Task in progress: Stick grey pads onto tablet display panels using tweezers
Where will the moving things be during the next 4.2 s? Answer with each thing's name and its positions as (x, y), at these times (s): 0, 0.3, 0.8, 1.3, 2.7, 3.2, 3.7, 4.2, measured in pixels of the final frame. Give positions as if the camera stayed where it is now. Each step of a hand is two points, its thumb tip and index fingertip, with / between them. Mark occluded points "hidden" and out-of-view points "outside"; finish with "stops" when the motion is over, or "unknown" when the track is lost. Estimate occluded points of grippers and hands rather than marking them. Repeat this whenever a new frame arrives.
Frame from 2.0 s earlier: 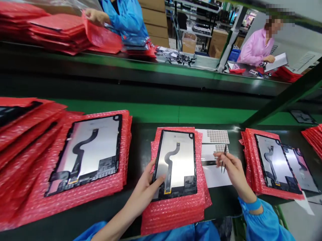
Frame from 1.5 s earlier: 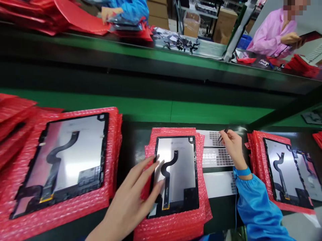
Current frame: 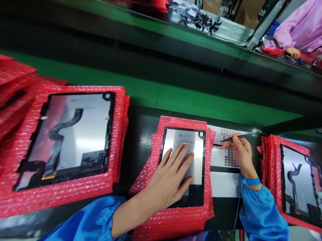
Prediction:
black tweezers: (234, 139) (222, 149) (220, 149) (220, 149) (258, 186) (256, 186) (259, 186) (237, 168)
left hand: (189, 174)/(194, 156) (199, 182)/(202, 167) (199, 178)/(202, 161) (199, 178)/(203, 158) (229, 230)/(229, 191) (226, 228)/(228, 190) (224, 228)/(228, 189) (224, 240)/(211, 214)
right hand: (234, 136)/(230, 137) (218, 148)/(215, 150) (216, 148)/(212, 150) (216, 148)/(212, 149) (250, 183)/(247, 181) (250, 183)/(246, 181) (255, 185)/(250, 183) (233, 167)/(230, 165)

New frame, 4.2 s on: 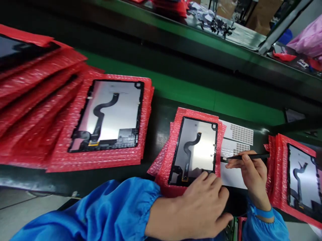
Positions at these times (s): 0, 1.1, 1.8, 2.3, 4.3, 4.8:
black tweezers: (247, 157) (198, 129) (199, 128) (227, 143) hidden hidden
tablet display panel with flex cable: (195, 153) (195, 153) (195, 153) (195, 156) hidden (103, 115)
tablet display panel with flex cable: hidden hidden hidden hidden (268, 114) (253, 109)
red bubble wrap bag: (194, 155) (194, 155) (194, 155) (193, 160) (104, 122) (104, 122)
left hand: (233, 216)/(220, 195) (198, 180)/(191, 160) (198, 177)/(193, 155) (172, 141)/(173, 145) (195, 156)/(206, 143) (200, 155)/(208, 141)
right hand: (243, 155)/(240, 155) (190, 127)/(190, 130) (191, 125)/(191, 129) (223, 138)/(221, 140) unknown

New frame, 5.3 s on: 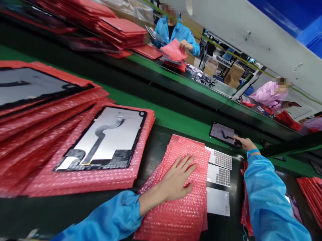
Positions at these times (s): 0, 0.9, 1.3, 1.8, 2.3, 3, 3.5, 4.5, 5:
black tweezers: hidden (231, 214) (225, 161) (222, 153) (223, 153) (216, 166) (214, 165) (213, 165) (239, 185)
tablet display panel with flex cable: (225, 135) (183, 176) (187, 176) stops
left hand: (188, 184)/(197, 166) (174, 176)/(172, 160) (184, 183)/(190, 171) (190, 181)/(196, 167) (190, 181)/(196, 167) (196, 190)/(199, 180) (197, 189)/(200, 174) (197, 189)/(200, 170) (206, 195)/(204, 174)
right hand: (235, 131)/(239, 136) (231, 210)/(218, 210) (230, 154)/(223, 158) (223, 148)/(221, 152) (223, 148)/(221, 152) (217, 160)/(214, 166) (214, 160)/(210, 166) (213, 160)/(209, 165) (237, 180)/(233, 182)

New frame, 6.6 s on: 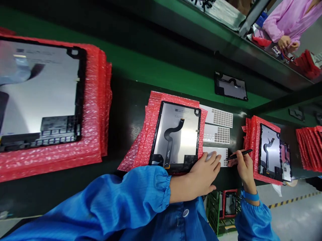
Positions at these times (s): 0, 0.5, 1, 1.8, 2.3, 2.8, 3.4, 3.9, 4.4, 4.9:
black tweezers: (240, 155) (239, 154) (213, 131) (178, 110) (179, 109) (204, 126) (222, 129) (213, 128) (218, 127) (229, 124)
tablet display panel with flex cable: (176, 137) (176, 137) (176, 137) (176, 137) (176, 137) (177, 142) (142, 121) outside (3, 90) (3, 90)
tablet display panel with flex cable: (231, 86) (231, 86) (231, 86) (231, 86) (231, 86) (231, 86) (231, 86) (231, 86) (179, 75) (165, 55)
red bubble wrap bag: (175, 139) (175, 139) (175, 139) (175, 139) (175, 139) (174, 149) (131, 138) (3, 111) (13, 109) (13, 109)
left hand: (217, 187)/(220, 163) (216, 186)/(220, 163) (208, 191)/(201, 169) (182, 165)/(180, 140) (185, 166)/(178, 144) (151, 131)/(152, 135) (95, 82)/(85, 63) outside (166, 67)/(160, 67) (153, 52)/(160, 53)
right hand: (237, 150)/(235, 153) (237, 150)/(235, 154) (213, 123)/(212, 131) (170, 103)/(173, 112) (174, 101)/(176, 111) (204, 121)/(200, 125) (222, 125)/(215, 125) (213, 124)/(207, 125) (219, 122)/(212, 124) (237, 119)/(225, 120)

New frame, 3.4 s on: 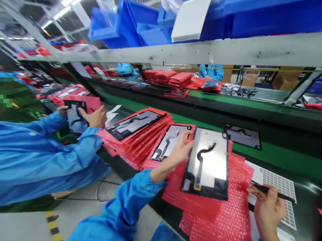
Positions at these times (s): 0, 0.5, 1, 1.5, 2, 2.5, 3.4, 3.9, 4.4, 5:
black tweezers: (273, 192) (262, 189) (267, 188) (280, 188) (282, 180) (275, 170) (275, 171) (265, 194) (262, 193) (262, 194)
tablet display panel with flex cable: (207, 163) (170, 142) stops
tablet display panel with flex cable: (242, 137) (242, 137) (231, 133) (225, 127) (217, 190) (220, 196) (220, 198) (223, 191) stops
red bubble wrap bag: (200, 171) (168, 149) stops
left hand: (195, 142)/(193, 135) (165, 127)/(165, 124) (220, 131)/(216, 131) (216, 128)/(219, 128) outside/(233, 230) unknown
right hand: (270, 186)/(263, 185) (260, 183)/(254, 183) (266, 182)/(259, 184) (289, 184)/(276, 183) (280, 174)/(277, 178) (272, 163)/(270, 168) (274, 162)/(271, 168) (264, 187)/(259, 192) (258, 186)/(254, 193) (256, 187)/(252, 192)

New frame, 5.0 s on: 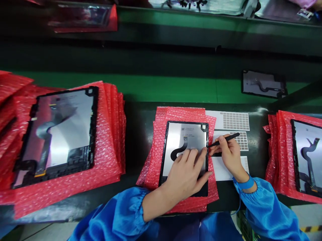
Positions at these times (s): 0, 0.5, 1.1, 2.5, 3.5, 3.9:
black tweezers: (224, 140) (268, 160) (265, 170) (265, 168) (249, 152) (184, 133)
left hand: (210, 171)/(206, 149) (225, 184)/(222, 157) (235, 207)/(236, 176) (233, 203)/(237, 176) (232, 215)/(225, 192) (195, 184)/(191, 152)
right hand: (219, 136)/(216, 141) (265, 154)/(257, 156) (261, 167)/(255, 167) (262, 163)/(257, 165) (245, 145)/(242, 149) (174, 127)/(181, 135)

